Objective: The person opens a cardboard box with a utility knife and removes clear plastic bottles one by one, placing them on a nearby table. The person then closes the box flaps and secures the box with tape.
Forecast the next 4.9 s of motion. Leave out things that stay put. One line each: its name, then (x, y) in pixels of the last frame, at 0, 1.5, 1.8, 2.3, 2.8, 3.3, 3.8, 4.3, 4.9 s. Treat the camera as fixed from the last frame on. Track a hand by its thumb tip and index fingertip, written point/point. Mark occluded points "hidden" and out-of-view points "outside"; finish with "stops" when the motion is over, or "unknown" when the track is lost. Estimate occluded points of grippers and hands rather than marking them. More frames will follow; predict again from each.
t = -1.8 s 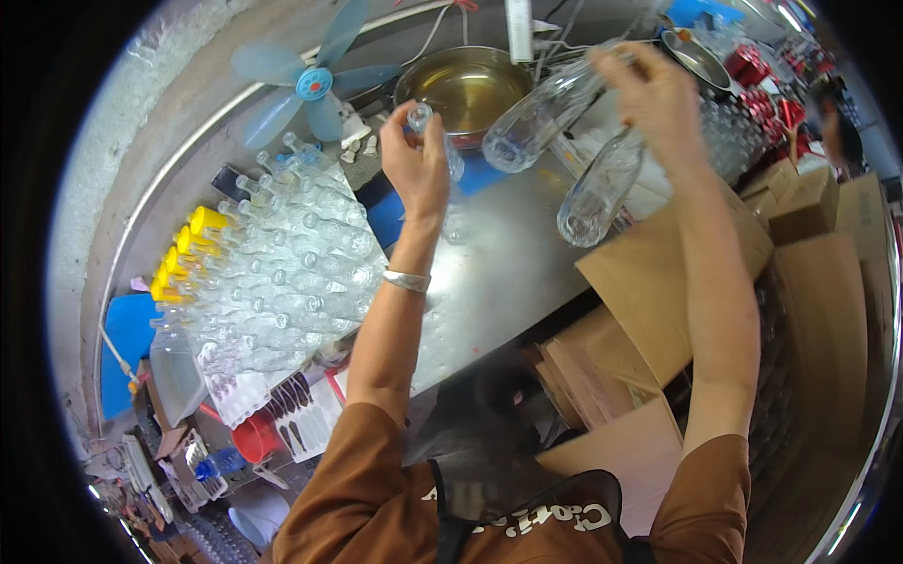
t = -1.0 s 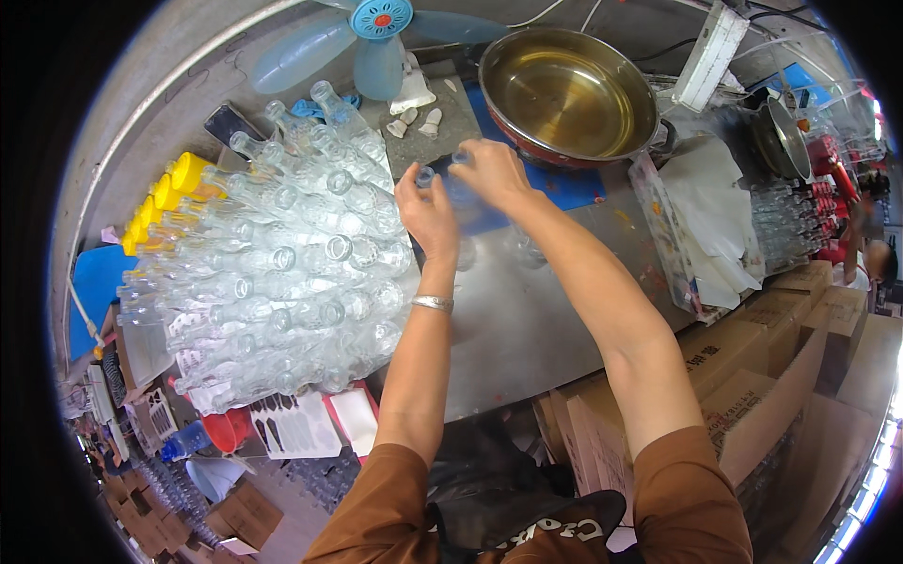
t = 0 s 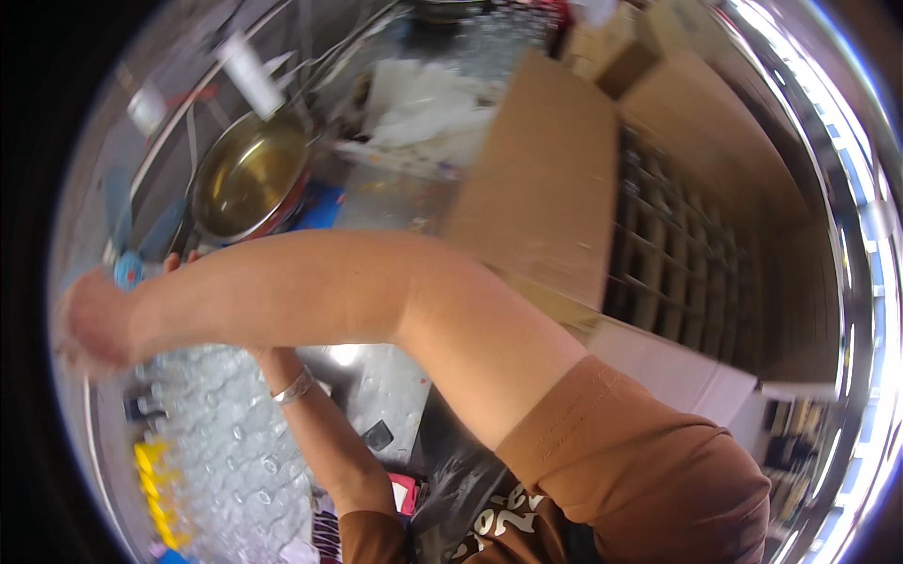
pair of clear bottles: hidden (550, 213) (674, 211) (477, 398) (330, 362) (307, 359) (270, 357) (277, 362) hidden
bunch of clear bottles: hidden (734, 267) (725, 298) (684, 284) (717, 166) (308, 265) (286, 290) (268, 310) hidden
left hand: (197, 274)/(186, 264) (635, 211)/(625, 193) (706, 182)/(690, 159) (431, 212)/(286, 156) (292, 327)/(278, 329) (281, 339)/(267, 338) (276, 349)/(252, 341) (280, 356)/(261, 348) (283, 357)/(261, 348)
right hand: (85, 363)/(88, 354) (745, 220)/(751, 225) (745, 218)/(741, 190) (676, 215)/(679, 207) (773, 87)/(760, 58) (261, 256)/(253, 237) (252, 281)/(237, 263) (240, 308)/(227, 283) (176, 338)/(172, 320)

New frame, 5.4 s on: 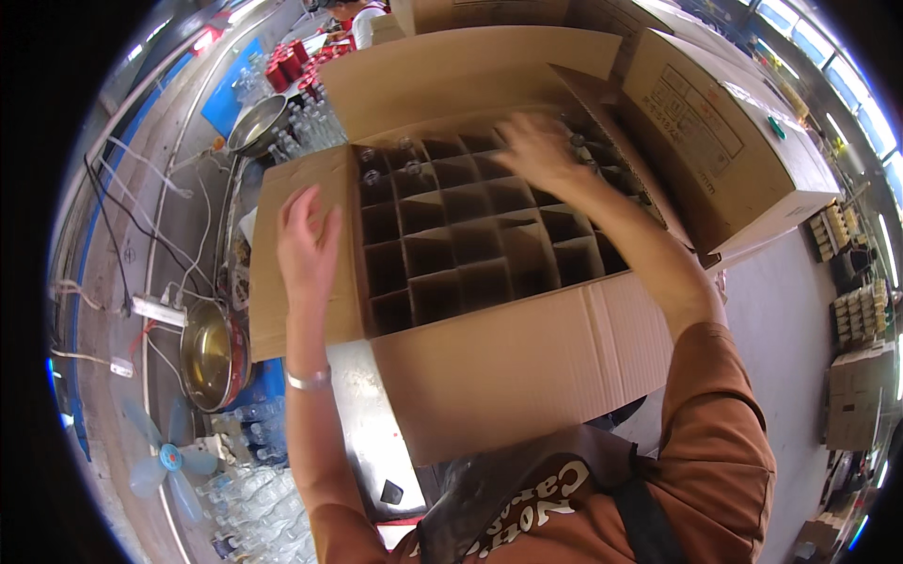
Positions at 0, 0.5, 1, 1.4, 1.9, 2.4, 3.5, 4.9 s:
pair of clear bottles: (392, 172) (381, 169) (374, 188) (395, 228) (349, 192) (245, 470) (296, 456) hidden
bunch of clear bottles: hidden (617, 196) (606, 170) (615, 141) (550, 234) (550, 206) (269, 383) hidden
left hand: (335, 209)/(317, 189) (371, 176)/(362, 163) (405, 169)/(394, 157) (418, 183)/(414, 177) (326, 119)/(305, 105) (207, 448)/(188, 443) (295, 440)/(280, 439) (284, 407)/(269, 406)
right hand: (496, 156)/(504, 125) (584, 190)/(586, 176) (601, 142)/(608, 135) (646, 57)/(644, 47) (518, 165)/(519, 153) (514, 126)/(515, 118) (241, 389)/(236, 384) (180, 495)/(166, 478)

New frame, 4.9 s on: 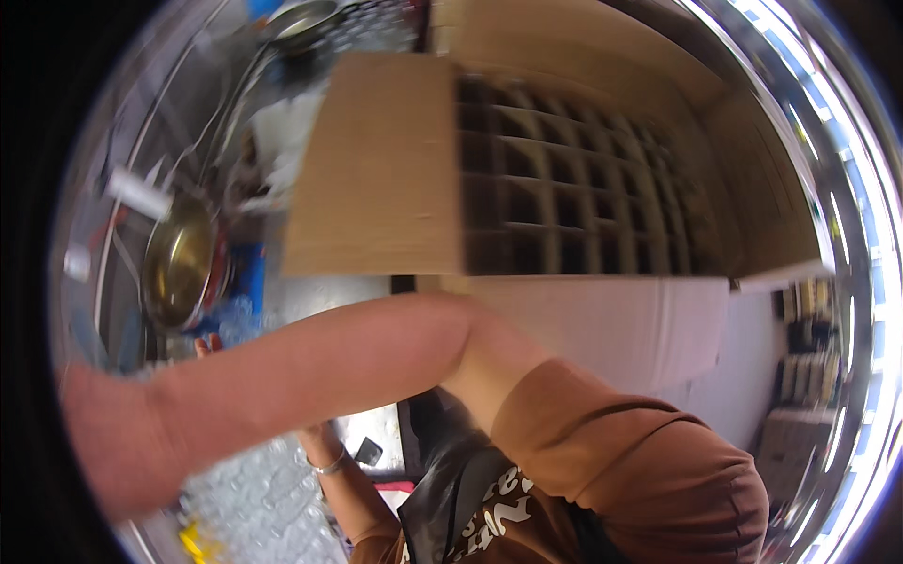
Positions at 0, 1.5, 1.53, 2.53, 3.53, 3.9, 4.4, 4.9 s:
pair of clear bottles: hidden (698, 149) (689, 153) (459, 413) (292, 400) (285, 396) (297, 400) hidden
bunch of clear bottles: hidden hidden hidden (723, 215) (253, 294) (243, 306) (232, 316) hidden
left hand: (286, 344)/(263, 341) (728, 121)/(718, 102) (720, 137)/(711, 119) (483, 272)/(402, 169) (308, 378)/(287, 377) (298, 373)/(271, 371) (319, 382)/(288, 383) (387, 357)/(346, 326)
right hand: (141, 471)/(121, 443) (661, 220)/(667, 216) (660, 220)/(667, 216) (730, 161)/(742, 146) (219, 285)/(214, 263) (213, 298)/(204, 275) (194, 299)/(192, 279) unknown

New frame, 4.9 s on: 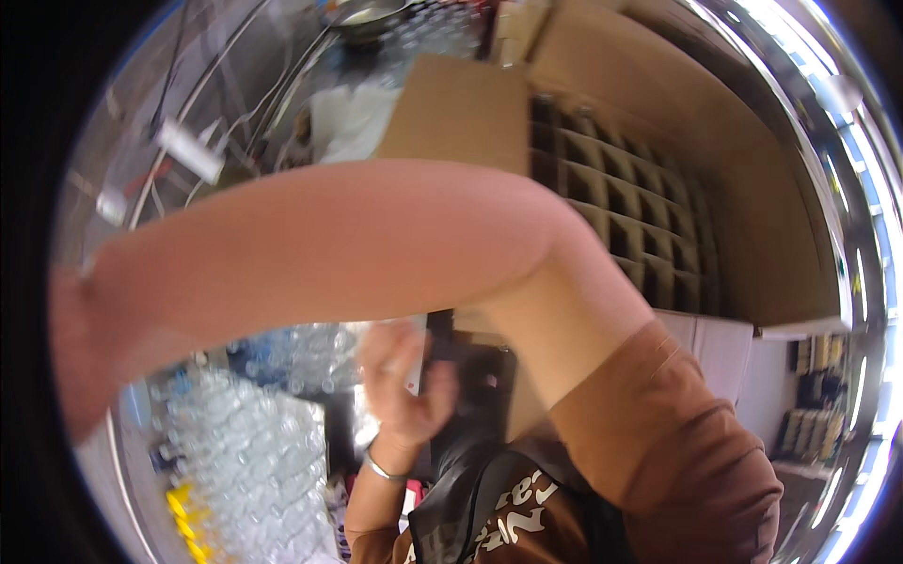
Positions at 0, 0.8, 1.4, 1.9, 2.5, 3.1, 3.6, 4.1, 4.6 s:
pair of clear bottles: hidden (619, 119) (533, 97) (521, 167) (514, 176) (560, 113) (353, 467) (403, 473) (399, 388)
bunch of clear bottles: hidden (686, 166) (687, 167) (684, 166) (724, 195) (656, 221) (651, 207) (703, 181) (424, 76)
left hand: (442, 362)/(411, 326) (571, 284)/(562, 237) (510, 94)/(508, 83) (575, 105)/(559, 91) (553, 103)/(549, 95) outside (265, 511)/(217, 491) (378, 466)/(356, 459) (393, 393)/(369, 380)
right hand: (97, 386)/(84, 377) (691, 176)/(701, 165) (691, 176)/(698, 173) (687, 177)/(694, 173) (767, 153)/(764, 145) (678, 165)/(681, 158) (661, 152)/(668, 144) (720, 121)/(732, 120) outside

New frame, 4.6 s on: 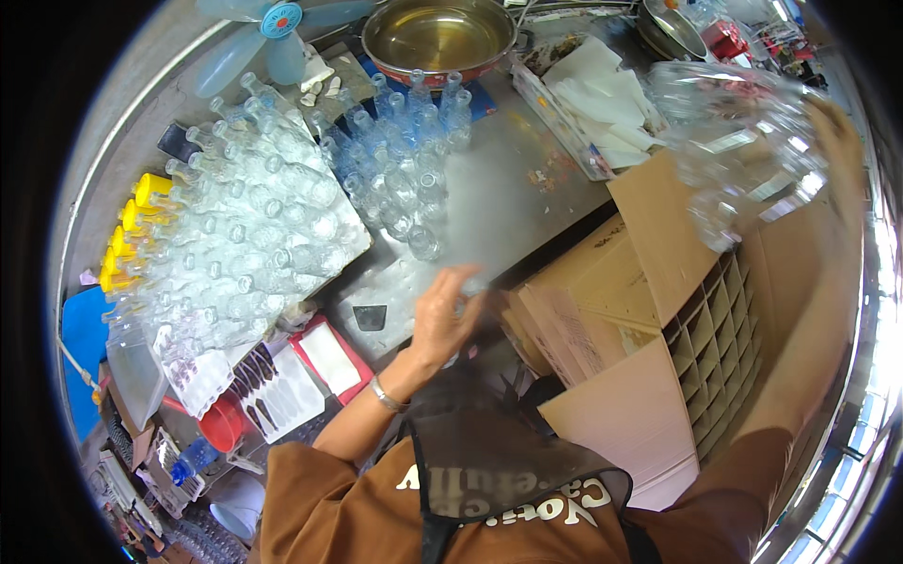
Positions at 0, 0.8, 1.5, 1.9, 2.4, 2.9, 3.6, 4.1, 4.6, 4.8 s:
cardboard box with dividers: (705, 352) (705, 352) (705, 352) (705, 352) (705, 352) (700, 369) (698, 346) (698, 355) (687, 341) (685, 330)
pair of clear bottles: (466, 293) (471, 191) (453, 185) (442, 197) (442, 197) hidden hidden hidden hidden hidden
bunch of clear bottles: (734, 148) (489, 113) (487, 112) (484, 105) hidden hidden hidden hidden hidden hidden
left hand: (479, 295)/(478, 266) (487, 166)/(483, 143) (480, 147)/(468, 117) (482, 159)/(467, 128) (588, 308)/(586, 267) (661, 269)/(656, 229) (562, 288)/(556, 249) (503, 243)/(499, 210) (488, 244)/(487, 209) (509, 244)/(512, 215)
right hand: (810, 105)/(806, 95) (488, 92)/(491, 76) (483, 104)/(502, 72) (474, 92)/(505, 77) (490, 98)/(504, 79) (587, 523)/(589, 516) (638, 461)/(674, 450) (676, 514)/(711, 511) (699, 497)/(707, 476) (708, 459)/(717, 452)

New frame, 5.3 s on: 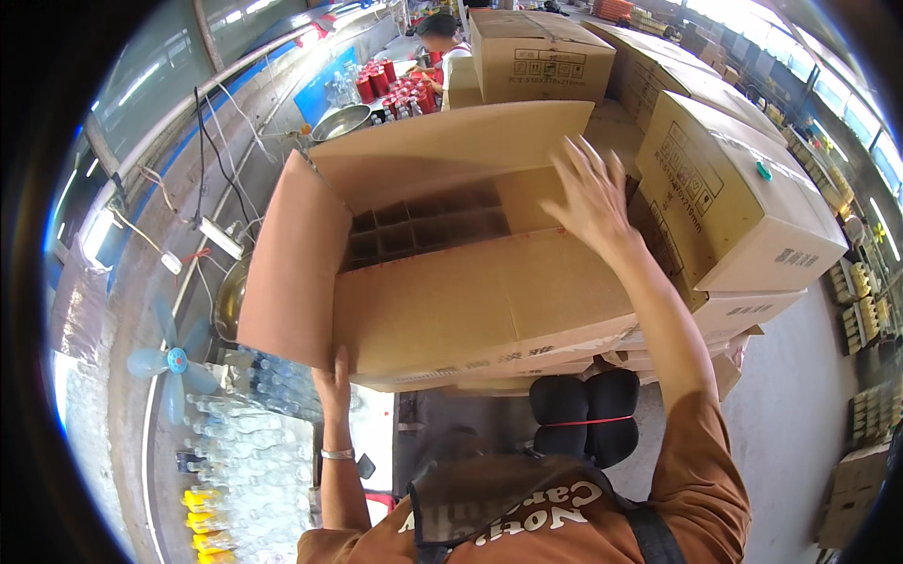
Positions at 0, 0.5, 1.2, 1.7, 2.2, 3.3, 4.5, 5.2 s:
cardboard box with dividers: (451, 254) (496, 274) (497, 254) (636, 28) (835, 434) (743, 372) stops
left hand: (341, 349)/(329, 335) (385, 348)/(359, 308) (332, 347)/(334, 339) (319, 92)/(298, 77) (889, 400)/(898, 369) (584, 468)/(571, 446) (430, 380)/(420, 369) (416, 228)/(407, 217)
right hand: (549, 198)/(557, 150) (500, 232)/(514, 215) (632, 293)/(625, 265) unknown

